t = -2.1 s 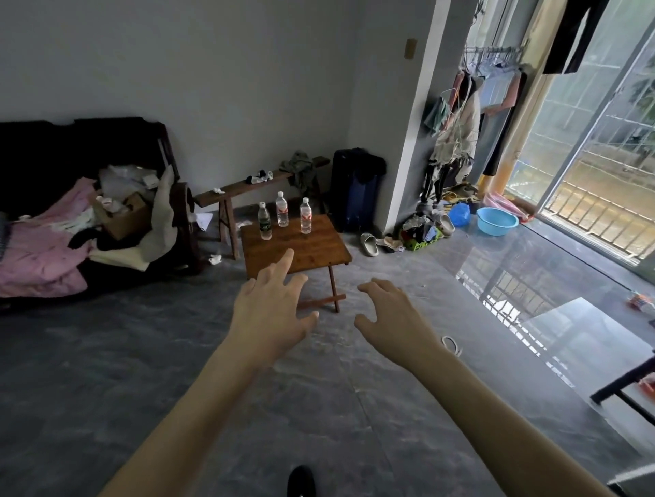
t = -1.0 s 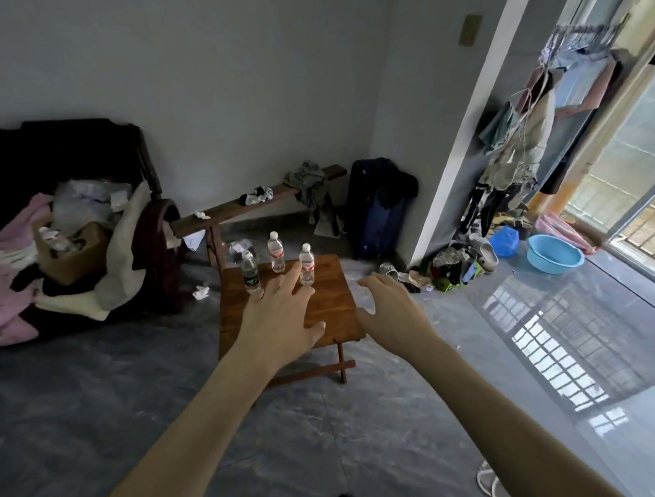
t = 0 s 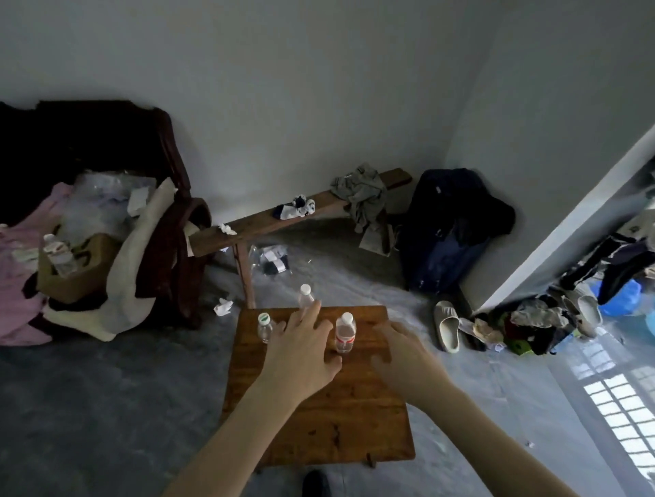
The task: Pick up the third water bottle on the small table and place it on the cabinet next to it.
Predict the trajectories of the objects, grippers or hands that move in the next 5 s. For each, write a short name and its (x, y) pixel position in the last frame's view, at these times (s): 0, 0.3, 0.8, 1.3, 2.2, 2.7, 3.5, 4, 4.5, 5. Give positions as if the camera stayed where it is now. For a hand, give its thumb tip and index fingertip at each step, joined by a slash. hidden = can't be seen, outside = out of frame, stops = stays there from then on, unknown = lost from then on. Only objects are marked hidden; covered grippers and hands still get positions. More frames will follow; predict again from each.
clear water bottle with red label and white cap: (345, 333) (345, 333) (345, 333) (345, 333) (388, 278) (470, 232) outside hidden hidden hidden
left hand: (344, 353)/(333, 318) (345, 330)/(337, 304) (346, 333)/(338, 310) (350, 344)/(342, 321) (394, 293)/(389, 262) (484, 245)/(484, 206) outside unknown
right hand: (372, 355)/(366, 331) (366, 332)/(362, 325) (363, 338)/(358, 332) (364, 354)/(362, 344) (392, 319)/(387, 310) (472, 275)/(445, 282) (605, 376)/(554, 357) outside unknown

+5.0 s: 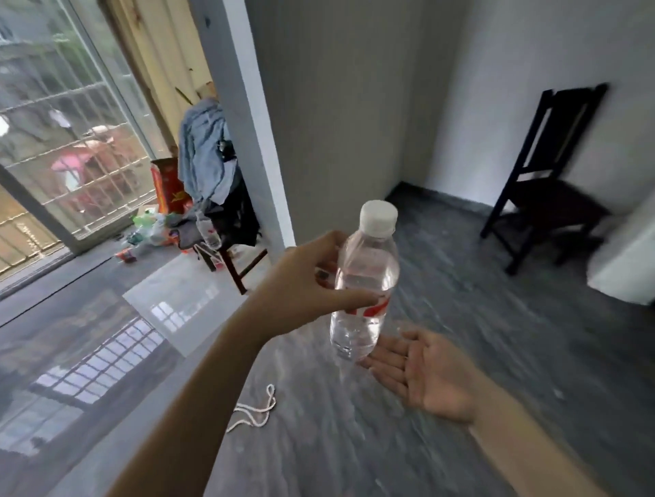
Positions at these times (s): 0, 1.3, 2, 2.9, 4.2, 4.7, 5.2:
clear water bottle with red label and white cap: (364, 283) outside outside outside outside outside outside
left hand: (377, 297)/(366, 249) outside outside outside outside outside outside
right hand: (391, 338)/(359, 343) outside outside outside outside outside outside

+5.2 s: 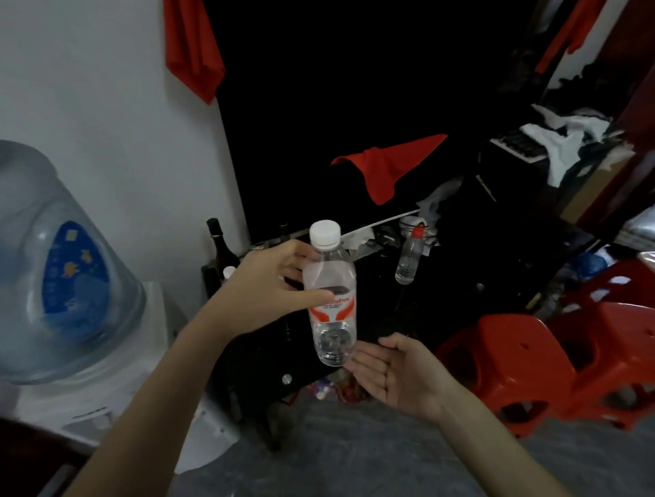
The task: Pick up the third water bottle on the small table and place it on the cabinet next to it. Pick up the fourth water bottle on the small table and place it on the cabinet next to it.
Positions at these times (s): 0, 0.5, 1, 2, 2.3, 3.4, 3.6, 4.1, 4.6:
clear water bottle with red label and white cap: (331, 296) (334, 243) (313, 222) (311, 258) (317, 259) (312, 242) (312, 242) hidden hidden
left hand: (332, 297)/(324, 258) (332, 250)/(325, 222) (311, 235)/(306, 211) (314, 269)/(306, 258) (318, 271)/(312, 259) (229, 270)/(184, 259) (165, 348)/(98, 341) outside unknown
right hand: (375, 343)/(348, 349) (366, 289)/(348, 295) (347, 262)/(333, 268) (328, 284)/(325, 295) (324, 281)/(323, 289) (244, 248)/(245, 247) (179, 313)/(176, 307) outside unknown

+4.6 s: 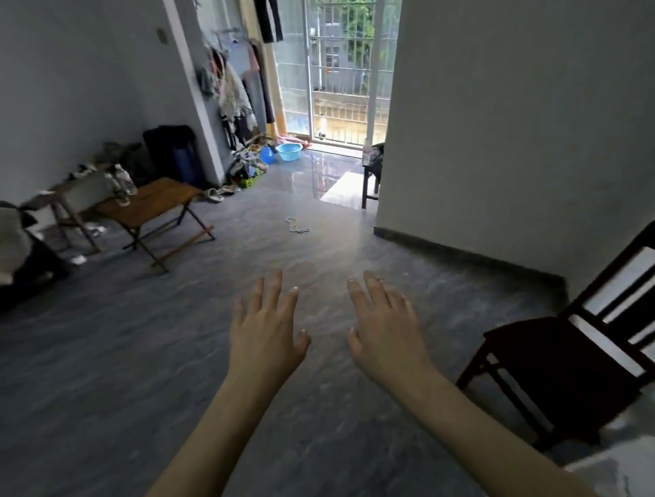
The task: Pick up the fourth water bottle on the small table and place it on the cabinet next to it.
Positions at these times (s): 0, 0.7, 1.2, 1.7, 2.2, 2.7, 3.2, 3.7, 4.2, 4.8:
left hand: (309, 327)/(295, 280) (113, 317)/(90, 287) (65, 290)/(33, 273) (87, 228)/(62, 220) (76, 188)/(59, 188) (56, 166)/(46, 167) (73, 156)/(60, 151) (84, 131)/(70, 127) (92, 128)/(81, 125) (100, 140)/(89, 139)
right hand: (352, 333)/(353, 282) (137, 314)/(157, 279) (116, 274)/(135, 238) (112, 212)/(128, 192) (100, 184)/(111, 169) (79, 164)/(88, 152) (88, 146)/(96, 137) (99, 125)/(105, 117) (108, 121)/(110, 114) (112, 130)/(113, 126)

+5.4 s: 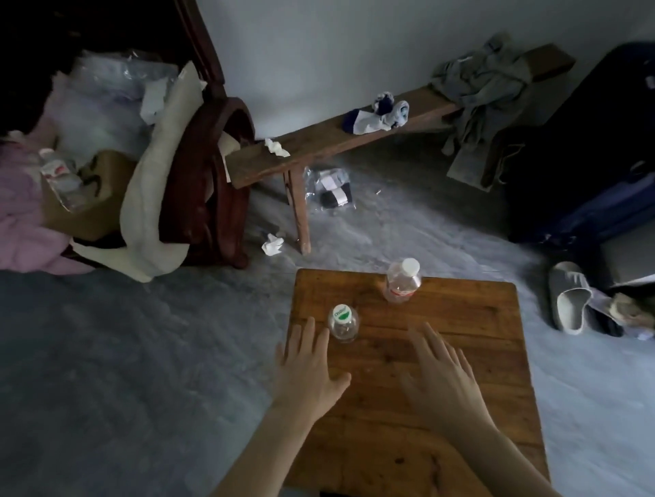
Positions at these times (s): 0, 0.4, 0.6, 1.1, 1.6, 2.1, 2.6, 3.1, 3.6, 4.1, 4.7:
clear water bottle with green label: (344, 323) (344, 323) (342, 320) (348, 324) (420, 297) hidden hidden hidden hidden hidden hidden
left hand: (351, 366)/(324, 320) (353, 350)/(334, 311) (354, 342)/(338, 308) (359, 349)/(349, 311) (437, 343)/(432, 252) unknown
right hand: (397, 363)/(411, 321) (364, 352)/(372, 317) (361, 353)/(368, 318) (364, 350)/(359, 343) (438, 314)/(391, 328) outside unknown

